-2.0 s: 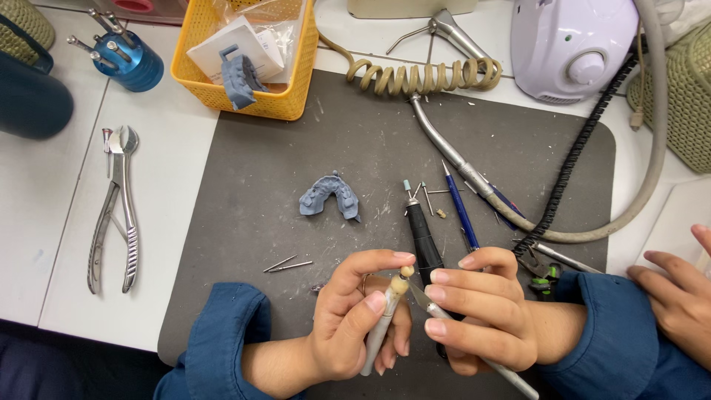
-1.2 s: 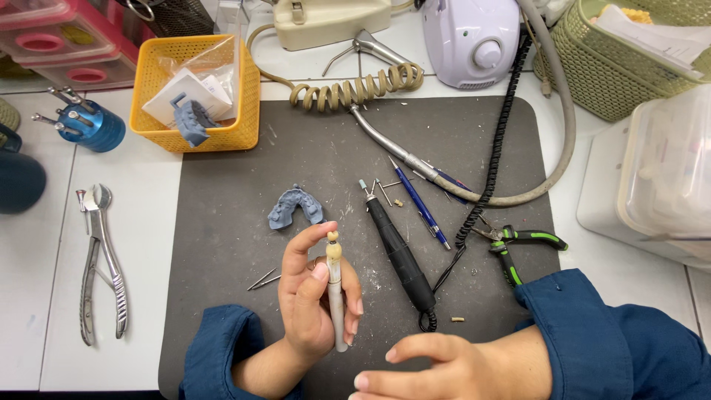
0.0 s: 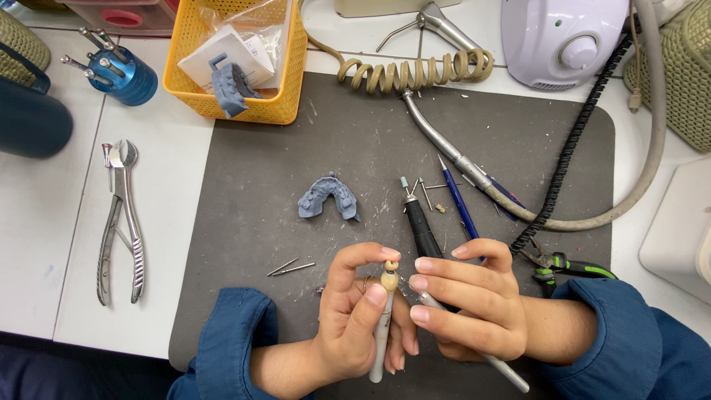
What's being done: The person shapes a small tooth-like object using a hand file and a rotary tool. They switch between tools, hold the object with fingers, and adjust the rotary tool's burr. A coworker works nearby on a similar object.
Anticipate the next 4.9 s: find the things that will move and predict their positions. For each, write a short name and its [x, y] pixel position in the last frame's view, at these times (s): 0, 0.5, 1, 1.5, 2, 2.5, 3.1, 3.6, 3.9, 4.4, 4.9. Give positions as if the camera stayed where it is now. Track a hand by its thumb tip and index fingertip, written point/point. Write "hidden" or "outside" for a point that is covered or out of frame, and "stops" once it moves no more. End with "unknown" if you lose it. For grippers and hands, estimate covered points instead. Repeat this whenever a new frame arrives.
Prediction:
white holder stick with beige tip: [382, 327] [384, 328] [384, 334] [383, 336] [375, 330] [377, 327] [359, 314] stops
small beige tooth crown: [391, 266] [393, 266] [395, 268] [394, 268] [412, 256] [413, 255] [401, 243] stops
silver metal scalpel: [469, 339] [471, 340] [474, 340] [473, 340] [489, 288] [477, 287] [474, 324] stops
left hand: [374, 289]/[388, 254] [375, 288]/[391, 254] [373, 288]/[397, 259] [371, 287]/[397, 259] [389, 269]/[423, 252] [390, 266]/[419, 241] [376, 260]/[402, 230] stops
right hand: [435, 320]/[425, 308] [435, 324]/[427, 312] [438, 327]/[432, 314] [437, 325]/[432, 311] [450, 275]/[451, 252] [434, 265]/[431, 252] [439, 306]/[421, 289] stops

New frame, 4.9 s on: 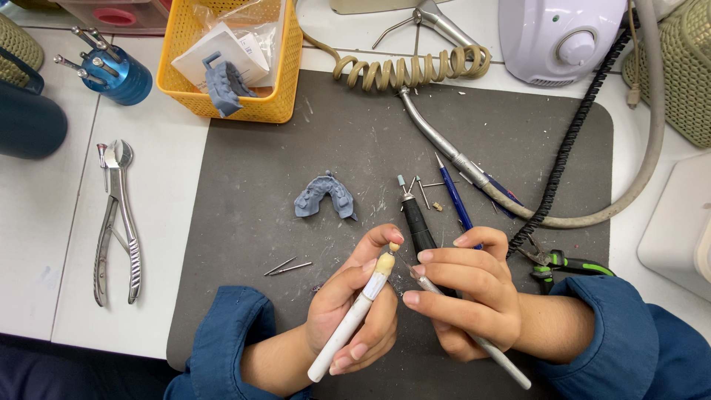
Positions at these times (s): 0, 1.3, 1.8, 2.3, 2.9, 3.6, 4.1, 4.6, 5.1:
white holder stick with beige tip: [351, 317] [358, 323] [357, 322] [358, 315] [357, 235] [353, 230] [355, 264] [367, 300] [367, 302]
small beige tooth crown: [394, 247] [398, 250] [398, 249] [397, 243] [374, 168] [371, 164] [373, 193] [386, 217] [389, 218]
silver metal scalpel: [468, 328] [466, 327] [466, 326] [469, 326] [467, 233] [450, 239] [469, 269] [458, 286] [457, 287]
left hand: [370, 263]/[396, 233] [372, 264]/[401, 236] [372, 263]/[400, 235] [370, 258]/[399, 228] [356, 187]/[379, 162] [352, 182]/[374, 158] [360, 211]/[376, 185] [372, 242]/[388, 210] [370, 238]/[393, 212]
right hand: [434, 310]/[416, 293] [437, 316]/[416, 298] [435, 316]/[416, 298] [438, 309]/[423, 296] [444, 212]/[442, 203] [423, 225]/[418, 214] [441, 248]/[437, 235] [429, 269]/[426, 256] [427, 271]/[421, 257]

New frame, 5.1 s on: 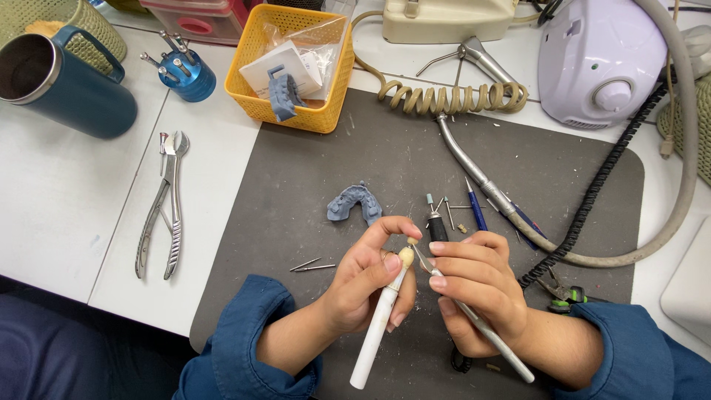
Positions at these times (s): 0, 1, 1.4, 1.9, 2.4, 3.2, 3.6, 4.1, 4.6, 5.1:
white holder stick with beige tip: [382, 317] [381, 322] [383, 322] [384, 322] [385, 322] [385, 321] [385, 320] [388, 320] [408, 321] [410, 315]
small beige tooth crown: [412, 240] [411, 244] [412, 245] [413, 245] [413, 245] [416, 246] [416, 246] [417, 247] [429, 253] [428, 251]
silver metal scalpel: [472, 314] [473, 319] [473, 317] [474, 318] [476, 317] [474, 318] [473, 317] [481, 319] [495, 327] [492, 325]
left hand: [393, 256]/[416, 235] [393, 261]/[414, 239] [395, 263]/[417, 240] [395, 262]/[417, 239] [402, 270]/[417, 238] [403, 271]/[418, 239] [402, 269]/[420, 239] [410, 282]/[421, 240] [433, 303]/[430, 246] [435, 295]/[429, 243]
right hand: [443, 296]/[440, 280] [443, 300]/[442, 286] [444, 299]/[443, 285] [444, 300]/[443, 286] [447, 300]/[446, 286] [446, 299]/[444, 287] [444, 298]/[443, 286] [456, 300]/[456, 288] [466, 308]/[461, 292] [463, 309]/[457, 293]

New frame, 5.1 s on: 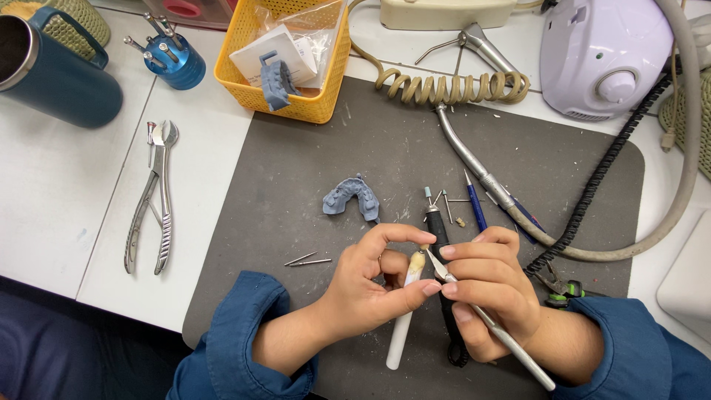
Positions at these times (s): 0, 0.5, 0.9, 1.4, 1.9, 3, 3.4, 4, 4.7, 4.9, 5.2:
white holder stick with beige tip: [405, 310] [402, 296] [401, 299] [401, 300] [401, 299] [356, 241] [299, 182] [309, 191] [299, 194] [297, 192] [272, 200]
small beige tooth crown: [424, 246] [417, 238] [416, 242] [415, 244] [416, 246] [341, 171] [277, 118] [287, 143] [288, 140] [285, 139] [278, 134]
silver metal scalpel: [489, 320] [489, 315] [487, 313] [491, 316] [490, 316] [475, 283] [412, 289] [406, 286] stops
left hand: [431, 289]/[426, 237] [426, 269]/[418, 224] [425, 271]/[418, 230] [424, 268]/[416, 232] [427, 267]/[419, 234] [352, 192]/[341, 165] [280, 137]/[277, 111] [282, 137]/[288, 139] [285, 128]/[292, 129] [279, 124]/[288, 127] [261, 120]/[269, 121]
right hand: [459, 304]/[454, 288] [457, 299]/[450, 282] [451, 295]/[442, 278] [453, 298]/[444, 281] [453, 298]/[442, 279] [443, 258]/[438, 237] [413, 264]/[387, 241] [416, 265]/[400, 248] [414, 267]/[400, 250] [414, 266]/[400, 249] [419, 268]/[412, 243]

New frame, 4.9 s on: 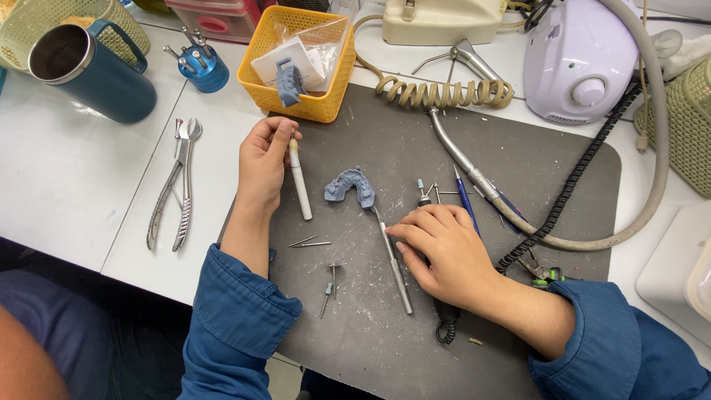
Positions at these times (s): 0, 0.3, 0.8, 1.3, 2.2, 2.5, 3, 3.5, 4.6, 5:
white holder stick with beige tip: [300, 179] [278, 186] [294, 178] stops
small beige tooth crown: [292, 134] [286, 130] [276, 121] [297, 133] [382, 197] [405, 237] [409, 243] [412, 247] [407, 248] [407, 233]
black rotary tool with pale blue burr: [439, 267] [439, 267] [445, 265] [430, 253] [519, 283] [505, 304] [502, 315] [509, 312] [502, 316] [507, 306]
left hand: [287, 120]/[296, 124] [272, 117]/[279, 119] [267, 113]/[275, 111] [284, 132]/[292, 127] [374, 205]/[379, 188] [393, 233]/[410, 227] [399, 241]/[405, 234] [400, 246]/[406, 239] [400, 247]/[403, 238] [396, 231]/[405, 223]
right hand: [402, 248]/[390, 232] [406, 248]/[401, 225] [429, 241]/[414, 221] [433, 235]/[404, 225] [471, 269]/[468, 213] [462, 293]/[475, 245] [457, 292]/[464, 253] [462, 287]/[464, 249] [454, 291]/[455, 251] [465, 275]/[469, 239]

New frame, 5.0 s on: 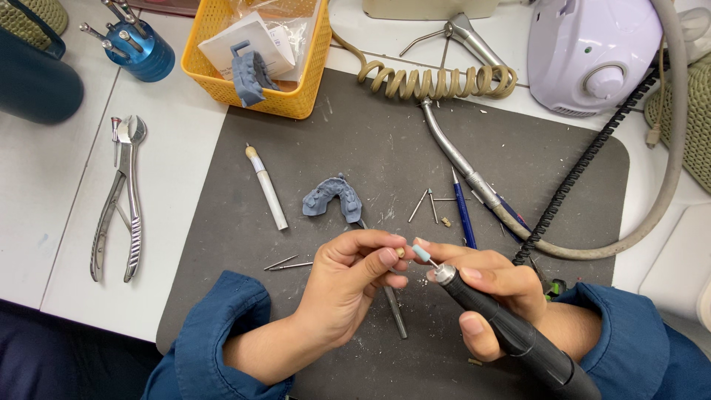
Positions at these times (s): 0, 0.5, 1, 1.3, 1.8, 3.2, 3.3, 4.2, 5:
small beige tooth crown: [400, 252] [398, 247] [398, 250] [403, 245] [406, 260] [406, 266] stops
black rotary tool with pale blue burr: [511, 330] [507, 322] [480, 334] [478, 330] [493, 335] [496, 338] [494, 338] [495, 337] [488, 341]
left hand: [388, 252]/[397, 240] [385, 246]/[396, 234] [386, 248]/[394, 238] [389, 255]/[400, 237] [399, 263]/[404, 253] [400, 270]/[401, 260] stops
right hand: [469, 309]/[475, 269] [460, 297]/[463, 261] [429, 319]/[431, 290] [423, 308]/[430, 277] [451, 330]/[454, 286] [448, 326]/[466, 284] [447, 326]/[464, 285] [444, 322]/[462, 285] [440, 322]/[462, 290]

